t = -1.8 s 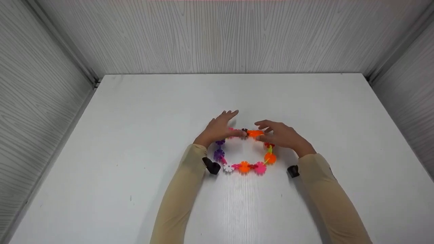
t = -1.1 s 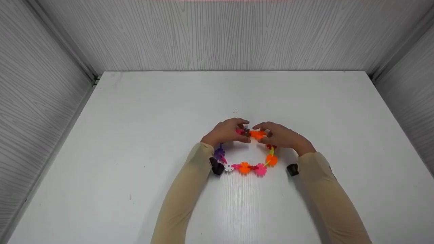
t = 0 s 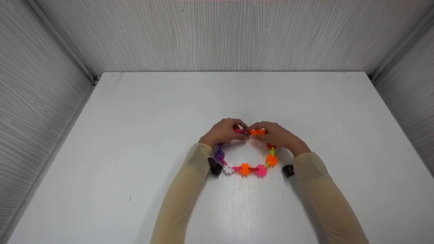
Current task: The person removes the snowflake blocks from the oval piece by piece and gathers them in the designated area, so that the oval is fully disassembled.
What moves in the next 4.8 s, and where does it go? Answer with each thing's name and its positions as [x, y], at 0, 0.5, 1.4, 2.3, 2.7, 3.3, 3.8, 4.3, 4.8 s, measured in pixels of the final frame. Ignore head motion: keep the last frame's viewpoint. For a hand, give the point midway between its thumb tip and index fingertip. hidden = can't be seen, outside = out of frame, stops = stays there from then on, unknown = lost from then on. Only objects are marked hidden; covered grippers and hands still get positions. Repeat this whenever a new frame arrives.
brown snowflake block: [246, 132] [246, 133] [247, 131] [231, 123] [236, 123] [240, 126] [241, 127] [245, 130] [249, 132]
pink snowflake block: [239, 131] [239, 132] [240, 130] [224, 123] [229, 123] [233, 127] [234, 129] [237, 129] [240, 131]
pink snowflake block: hidden hidden hidden [219, 123] [224, 123] [228, 126] [228, 129] [231, 129] [233, 130]
left hand: [244, 130] [246, 130] [246, 129] [232, 121] [235, 121] [239, 123] [236, 126] [239, 127] [241, 129]
right hand: [248, 131] [247, 131] [249, 130] [256, 124] [252, 125] [255, 126] [256, 126] [251, 126] [246, 130]

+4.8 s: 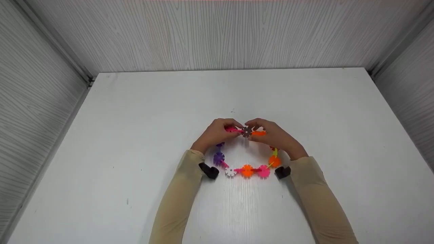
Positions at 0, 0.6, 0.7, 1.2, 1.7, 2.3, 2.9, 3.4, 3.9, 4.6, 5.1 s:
brown snowflake block: [247, 131] [249, 132] [249, 132] [258, 130] [284, 120] [290, 126] [292, 127] [290, 127] hidden hidden [292, 127]
right hand: [244, 129] [244, 131] [244, 131] [254, 129] [278, 118] [286, 124] [287, 125] [287, 121] [281, 117] [265, 118] [252, 124]

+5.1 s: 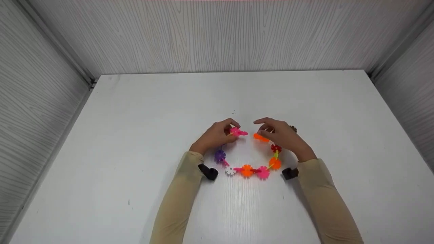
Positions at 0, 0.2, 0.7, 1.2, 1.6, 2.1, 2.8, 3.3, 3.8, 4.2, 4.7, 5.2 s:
multicolored chain of snowflake blocks: [247, 171] [248, 172] [251, 173] [251, 173] [252, 174] [254, 174] [254, 173] [254, 173] [255, 172] [232, 166] stops
pink snowflake block: [243, 133] [244, 134] [247, 133] [249, 134] [249, 135] [251, 134] [252, 133] [252, 133] [254, 132] [285, 120] [297, 118] [309, 118]
pink snowflake block: [235, 131] [236, 132] [238, 133] [241, 132] [240, 133] [242, 133] [243, 131] [243, 131] [244, 131] [219, 122] [222, 123] [224, 124]
left hand: [236, 130] [237, 130] [238, 130] [241, 130] [241, 131] [243, 131] [243, 130] [243, 130] [242, 128] [219, 119] [222, 121] [223, 121]
right hand: [253, 126] [251, 127] [247, 130] [244, 132] [243, 134] [245, 133] [246, 132] [247, 132] [250, 131] [278, 118] [292, 114] [304, 114]

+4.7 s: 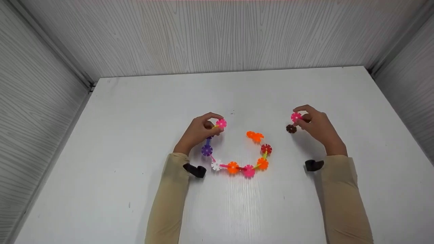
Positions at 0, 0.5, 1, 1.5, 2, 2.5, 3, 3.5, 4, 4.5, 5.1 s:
pink snowflake block: [296, 117] [308, 117] [312, 120] [314, 123] [313, 125] stops
pink snowflake block: [221, 124] [223, 124] [225, 125] [226, 125] [226, 124] [227, 125] [227, 125] [229, 125] [229, 126] [230, 127] [233, 128]
right hand: [291, 113] [304, 112] [311, 115] [312, 117] [311, 120] [309, 121] [311, 119] [303, 115] [289, 112] [276, 114] [258, 121]

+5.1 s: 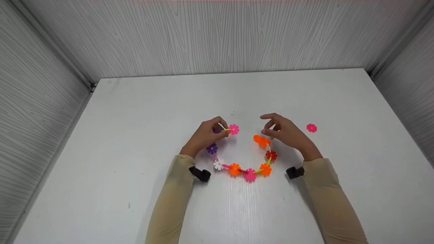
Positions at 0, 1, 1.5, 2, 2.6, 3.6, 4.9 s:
multicolored chain of snowflake blocks: [235, 169] [238, 176] [240, 179] [240, 179] [239, 178] [242, 177] [227, 171]
pink snowflake block: [233, 129] [243, 136] [246, 138] [246, 139] [246, 138] [249, 138] [298, 119]
left hand: [225, 128] [234, 134] [237, 136] [237, 137] [236, 136] [238, 137] [223, 131]
right hand: [258, 122] [243, 135] [242, 136] [242, 137] [243, 137] [246, 136] [294, 116]

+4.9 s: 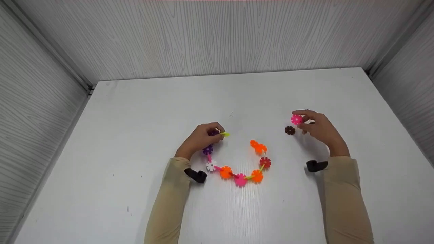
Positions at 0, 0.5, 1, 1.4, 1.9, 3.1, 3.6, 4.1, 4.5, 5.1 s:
pink snowflake block: [296, 119] [301, 123] [303, 126] [303, 128] [304, 129] hidden hidden [300, 130] stops
left hand: [221, 132] [223, 135] [224, 138] [224, 138] [224, 138] [226, 138] [230, 137] [233, 136] stops
right hand: [292, 116] [297, 118] [300, 120] [300, 123] [299, 125] [285, 120] [270, 120] [256, 126] [246, 135] [240, 140]

